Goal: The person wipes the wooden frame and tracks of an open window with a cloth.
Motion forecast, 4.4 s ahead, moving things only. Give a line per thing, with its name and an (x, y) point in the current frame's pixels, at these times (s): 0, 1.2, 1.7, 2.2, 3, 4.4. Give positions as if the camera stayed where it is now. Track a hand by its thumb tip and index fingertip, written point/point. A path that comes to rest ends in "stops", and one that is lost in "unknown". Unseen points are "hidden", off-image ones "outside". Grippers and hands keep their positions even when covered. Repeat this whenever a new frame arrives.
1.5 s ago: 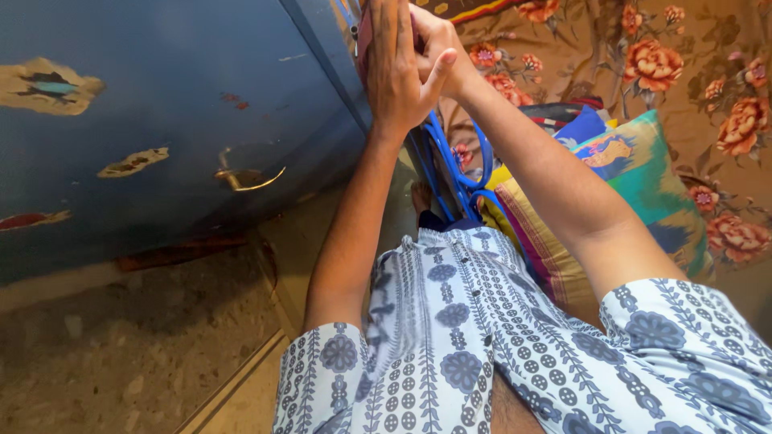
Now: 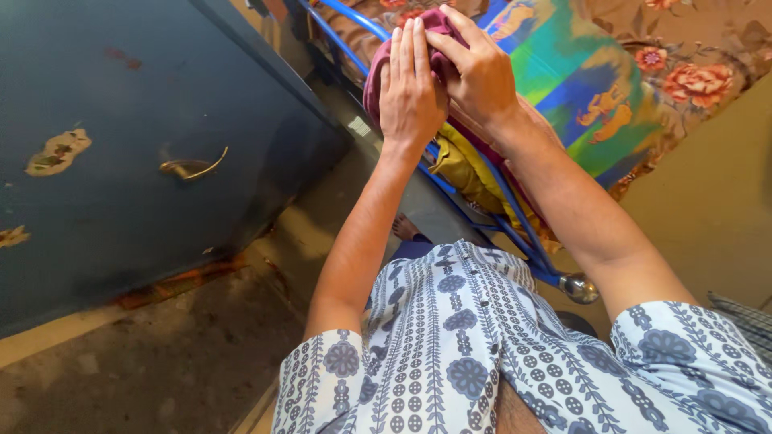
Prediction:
maroon cloth: (410, 63) (556, 132) (646, 170) outside outside outside
left hand: (436, 64)/(418, 20) (545, 138)/(537, 109) (634, 171)/(617, 158) outside outside outside
right hand: (439, 59)/(430, 26) (561, 181)/(581, 138) (667, 182)/(671, 153) outside outside outside

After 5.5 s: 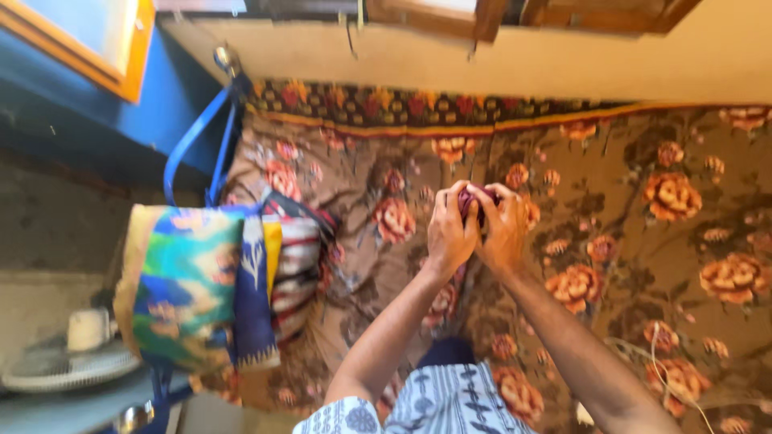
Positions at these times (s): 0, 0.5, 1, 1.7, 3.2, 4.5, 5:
maroon cloth: (473, 201) (467, 106) (492, 85) outside outside outside outside
left hand: (473, 200)/(462, 179) (462, 113)/(454, 88) (494, 87)/(489, 62) outside outside outside outside
right hand: (472, 211)/(475, 187) (461, 120)/(466, 89) (492, 93)/(500, 61) outside outside outside (530, 5)/outside

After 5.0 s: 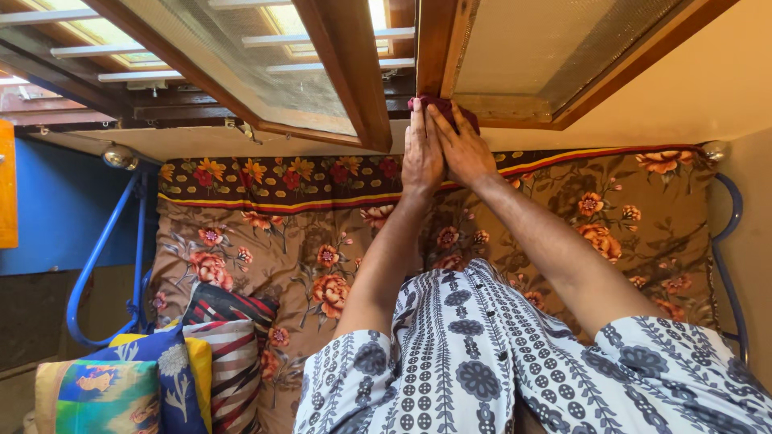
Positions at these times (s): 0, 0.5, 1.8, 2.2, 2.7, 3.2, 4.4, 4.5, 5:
maroon cloth: (442, 113) (448, 116) (497, 127) (525, 137) (454, 147) (443, 156) (429, 144) (426, 142) (428, 135)
left hand: (431, 139)/(424, 108) (431, 151)/(425, 109) (445, 173)/(472, 130) (505, 179)/(495, 142) (444, 134)/(439, 132) (431, 150)/(423, 145) (422, 135)/(418, 131) (420, 136)/(415, 131) (421, 169)/(426, 137)
right hand: (447, 153)/(433, 117) (454, 158)/(436, 120) (502, 166)/(486, 129) (513, 148)/(521, 129) (470, 155)/(472, 150) (465, 142)/(439, 145) (440, 166)/(429, 155) (436, 164)/(428, 156) (436, 167)/(432, 149)

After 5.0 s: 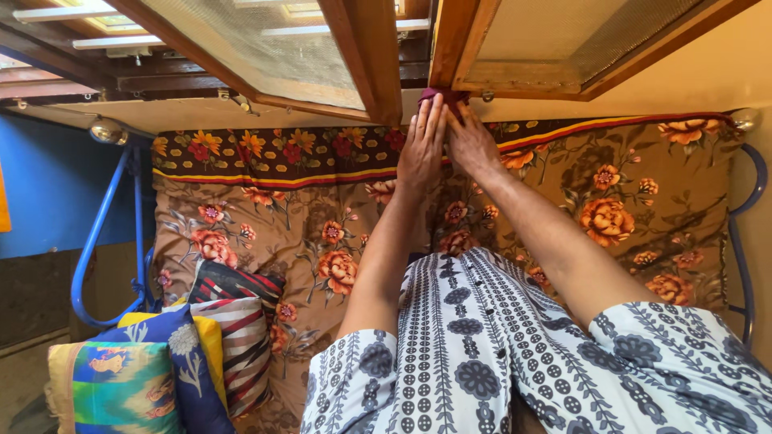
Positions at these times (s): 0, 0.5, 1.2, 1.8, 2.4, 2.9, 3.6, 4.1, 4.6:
maroon cloth: (444, 100) (452, 97) (530, 104) (521, 111) (599, 118) (513, 117) (522, 137) (536, 135) (552, 117)
left hand: (436, 140)/(443, 104) (436, 131)/(440, 96) (495, 154)/(509, 112) (523, 142)/(541, 104) (565, 166)/(592, 121) (501, 151)/(521, 117) (517, 125)/(512, 108) (521, 145)/(524, 116) (536, 142)/(528, 100)
right hand: (451, 135)/(447, 115) (459, 134)/(448, 99) (507, 157)/(524, 114) (525, 152)/(540, 109) (565, 150)/(606, 115) (513, 136)/(532, 105) (545, 132)/(542, 124) (567, 126)/(527, 122) (546, 113)/(567, 101)

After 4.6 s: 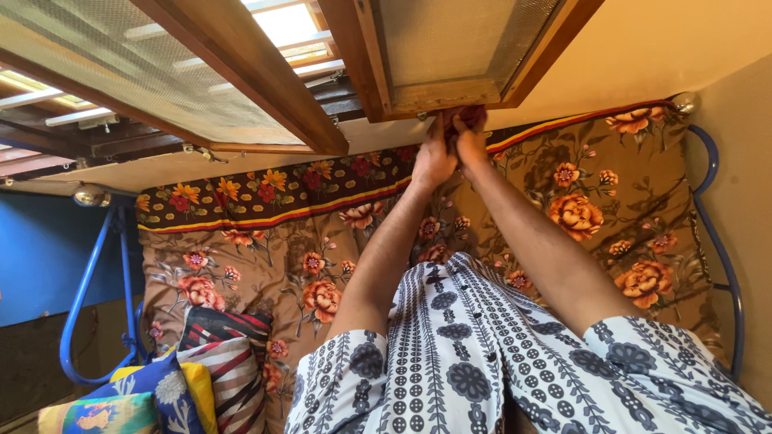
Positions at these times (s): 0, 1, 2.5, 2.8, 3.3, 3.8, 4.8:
maroon cloth: (464, 119) (548, 70) (518, 95) (530, 92) (449, 91) (392, 107) (339, 78)
left hand: (456, 143)/(439, 108) (512, 113)/(520, 71) (510, 110)/(523, 84) (507, 115)/(527, 87) (415, 124)/(427, 92) (382, 134)/(389, 102) (333, 110)/(325, 85)
right hand: (458, 117)/(474, 104) (539, 65)/(564, 47) (517, 87)/(508, 87) (516, 92)/(521, 80) (432, 95)/(434, 79) (383, 107)/(387, 96) (348, 121)/(323, 85)

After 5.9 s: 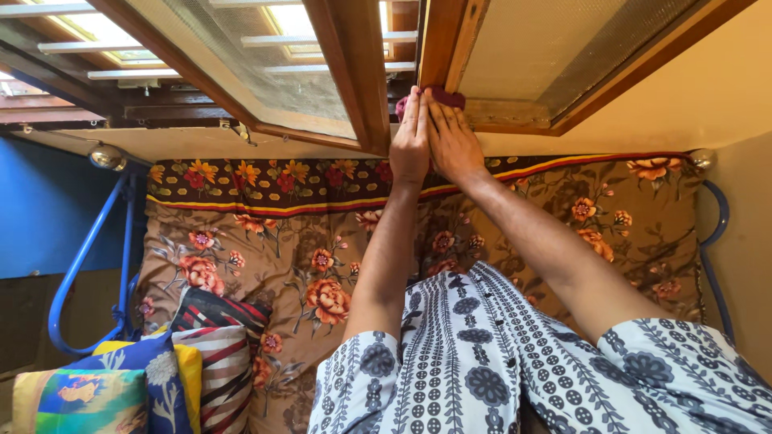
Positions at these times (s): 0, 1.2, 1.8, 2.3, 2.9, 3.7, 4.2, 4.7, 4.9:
maroon cloth: (432, 102) (429, 118) (430, 144) (454, 132) (474, 137) (555, 146) (677, 115) (727, 105) hidden
left hand: (417, 121)/(422, 93) (414, 131)/(419, 107) (424, 148)/(423, 129) (423, 128)/(437, 126) (449, 150)/(469, 122) (532, 133)/(549, 135) (651, 127)/(641, 98) (711, 144)/(752, 104) (678, 173)/(710, 140)
right hand: (433, 143)/(429, 106) (427, 152)/(425, 118) (438, 169)/(443, 128) (466, 138)/(473, 124) (477, 131)/(480, 128) (539, 172)/(571, 136) (668, 118)/(720, 95) (691, 85)/(750, 46) (653, 106)/(685, 72)

